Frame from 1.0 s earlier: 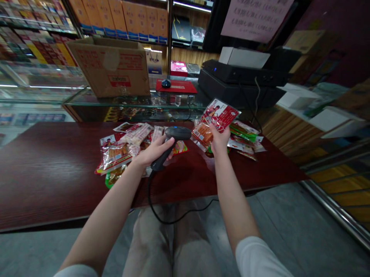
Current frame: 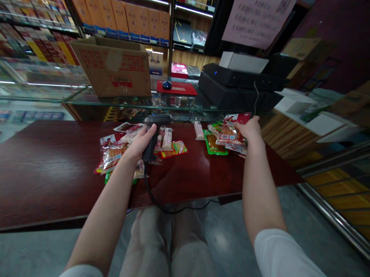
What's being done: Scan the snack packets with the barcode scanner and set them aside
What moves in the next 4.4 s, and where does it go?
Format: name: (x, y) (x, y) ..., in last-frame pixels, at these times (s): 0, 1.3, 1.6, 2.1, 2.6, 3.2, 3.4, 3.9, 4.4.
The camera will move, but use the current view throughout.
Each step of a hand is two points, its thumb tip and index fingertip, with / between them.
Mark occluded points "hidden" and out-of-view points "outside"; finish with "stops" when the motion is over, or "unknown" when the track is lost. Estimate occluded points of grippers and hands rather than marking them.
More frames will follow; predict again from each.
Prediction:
black barcode scanner: (152, 135) (145, 132) (150, 134) (154, 135) (155, 136) (171, 146) (172, 146) (151, 134) (145, 132)
small red-edged orange snack packet: (175, 149) (176, 148) (177, 148) (200, 133) (205, 140) (204, 135) (204, 135) (237, 126) (231, 129)
left hand: (159, 122)/(157, 130) (151, 121)/(152, 128) (159, 125)/(155, 133) (162, 127)/(159, 131) (164, 128)/(161, 131) (180, 141)/(178, 150) (182, 142)/(179, 150) (159, 124)/(156, 131) (151, 122)/(151, 128)
right hand: (233, 124)/(249, 116) (181, 147)/(185, 140) (178, 154)/(185, 146) (201, 133)/(206, 126) (220, 125)/(202, 129) (208, 128)/(210, 127) (207, 127)/(208, 126) (239, 115)/(248, 108) (227, 120)/(230, 115)

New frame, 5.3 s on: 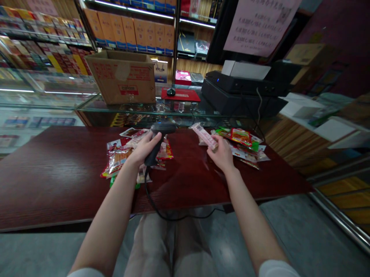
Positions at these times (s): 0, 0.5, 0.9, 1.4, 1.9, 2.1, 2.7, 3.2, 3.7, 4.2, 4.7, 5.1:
black barcode scanner: (157, 139) (170, 148) (164, 143) (147, 132) (150, 138) (151, 141) (168, 150) (166, 149) (164, 149) (163, 150) (153, 144) (146, 146)
slim white snack bar: (204, 136) (197, 142) (219, 126) (229, 134) (229, 134) (229, 134) (229, 134) (229, 134) hidden hidden hidden hidden
slim white snack bar: (168, 144) (168, 144) (168, 144) (168, 144) (169, 143) (190, 142) (193, 150) (192, 145) (240, 133) (243, 135) stops
small red-edged orange snack packet: hidden hidden hidden (166, 158) (166, 158) (166, 158) (166, 158) (166, 158) (166, 158) (166, 158) (166, 158) (175, 154)
left hand: (164, 132)/(162, 139) (180, 143)/(176, 151) (174, 138)/(171, 141) (149, 125)/(151, 130) unknown
right hand: (210, 148)/(210, 137) (204, 153)/(201, 143) (222, 140)/(223, 131) (199, 143)/(202, 135) (171, 148)/(175, 141) (194, 148)/(194, 136) (192, 152)/(192, 141) (193, 151)/(194, 140) (238, 131)/(243, 130) (232, 132)/(241, 131) (174, 148)/(180, 140) (179, 149)/(182, 145)

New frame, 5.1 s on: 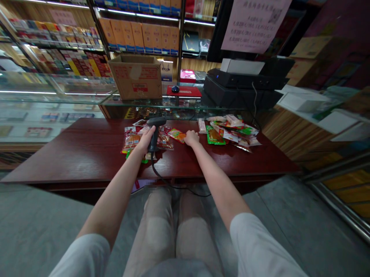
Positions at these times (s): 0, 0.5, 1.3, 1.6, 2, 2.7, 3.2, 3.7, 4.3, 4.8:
black barcode scanner: (154, 131) (154, 131) (173, 135) (177, 138) (177, 136) (157, 134) (163, 135) (157, 131) (171, 136) (171, 136)
small red-edged orange snack packet: (177, 135) (180, 135) (199, 128) (200, 128) (200, 127) (234, 124) stops
red and clear snack packet: (164, 141) (164, 141) (164, 141) (164, 141) (164, 141) (164, 141) (177, 139) (192, 131) (208, 125) (214, 124)
left hand: (155, 125)/(160, 129) (156, 125)/(161, 130) (179, 132)/(179, 138) (185, 133)/(183, 140) (182, 132)/(182, 140) (160, 128)/(162, 131) (166, 128)/(169, 134) (158, 126)/(163, 128) (175, 129)/(179, 135) (175, 130)/(177, 135)
right hand: (181, 136)/(184, 134) (186, 134)/(187, 136) (205, 129)/(206, 127) (205, 131)/(206, 127) (207, 130)/(207, 126) (238, 118)/(237, 121) (180, 140)/(182, 132) (192, 132)/(193, 130) (213, 129)/(209, 126) (207, 132)/(208, 129)

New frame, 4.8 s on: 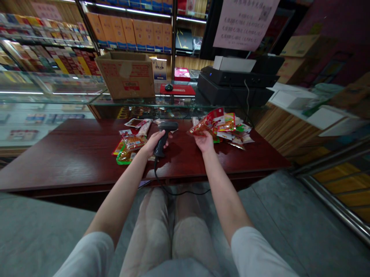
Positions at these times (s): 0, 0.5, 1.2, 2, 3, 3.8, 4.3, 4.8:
black barcode scanner: (164, 135) (165, 137) (168, 140) (168, 140) (168, 141) (161, 135) (157, 132) (156, 131)
red and clear snack packet: (206, 122) (211, 129) (203, 132) (201, 134) (197, 133) (229, 116) (210, 123) (197, 133)
left hand: (168, 129)/(171, 134) (168, 132)/(172, 136) (172, 136)/(174, 144) (171, 136)/(175, 145) (170, 136)/(175, 141) (163, 129)/(168, 136) (160, 127)/(165, 133) (157, 125)/(161, 132)
right hand: (201, 131)/(202, 127) (198, 132)/(198, 130) (197, 130)/(196, 129) (195, 130)/(194, 129) (191, 131)/(192, 131) (241, 120)/(244, 117) (217, 124)/(218, 123) (205, 138)/(204, 133)

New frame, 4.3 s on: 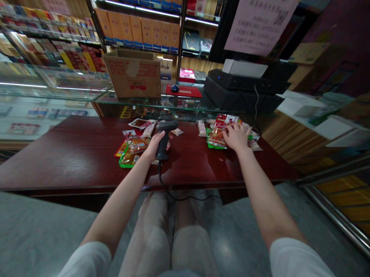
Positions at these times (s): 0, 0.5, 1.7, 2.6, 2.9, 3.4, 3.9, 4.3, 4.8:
black barcode scanner: (164, 136) (162, 135) (160, 134) (163, 138) (164, 140) (164, 140) (164, 139) (154, 135) (162, 138)
red and clear snack packet: (223, 131) (208, 141) (228, 151) stops
slim white snack bar: (177, 132) (177, 132) (177, 132) (188, 132) (188, 134) (190, 133) (213, 133) (206, 133) (204, 138)
right hand: (225, 130)/(225, 129) (211, 143)/(210, 139) (181, 132)/(187, 122) (193, 142)/(192, 136) (193, 143)/(191, 135) (195, 141)/(193, 134) (217, 141)/(221, 132) (205, 144)/(207, 134) (188, 147)/(185, 145)

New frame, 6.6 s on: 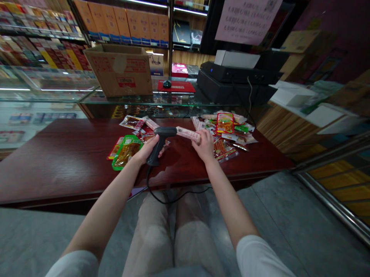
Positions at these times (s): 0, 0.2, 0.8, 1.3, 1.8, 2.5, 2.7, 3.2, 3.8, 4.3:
black barcode scanner: (160, 142) (157, 140) (147, 133) (136, 133) (153, 139) (160, 144) (160, 144) (149, 137) (143, 137) (132, 127)
slim white snack bar: (188, 135) (207, 125) (203, 136) stops
red and clear snack packet: (145, 132) (145, 132) (145, 132) (158, 139) (190, 112) (184, 116) (185, 115) (212, 124) stops
left hand: (161, 135)/(167, 143) (157, 132)/(166, 141) (143, 123)/(155, 132) (133, 122)/(144, 130) (152, 131)/(161, 139) (160, 136)/(167, 145) (160, 135)/(167, 146) (152, 130)/(157, 136) (144, 127)/(147, 133) (130, 118)/(139, 124)
right hand: (194, 139)/(195, 132) (208, 132)/(212, 125) (186, 138)/(186, 132) (162, 146)/(169, 138) (194, 131)/(197, 127) (192, 133)/(194, 129) (192, 133)/(194, 128) (214, 130)/(220, 125) (180, 137)/(178, 132) (160, 125)/(164, 116)

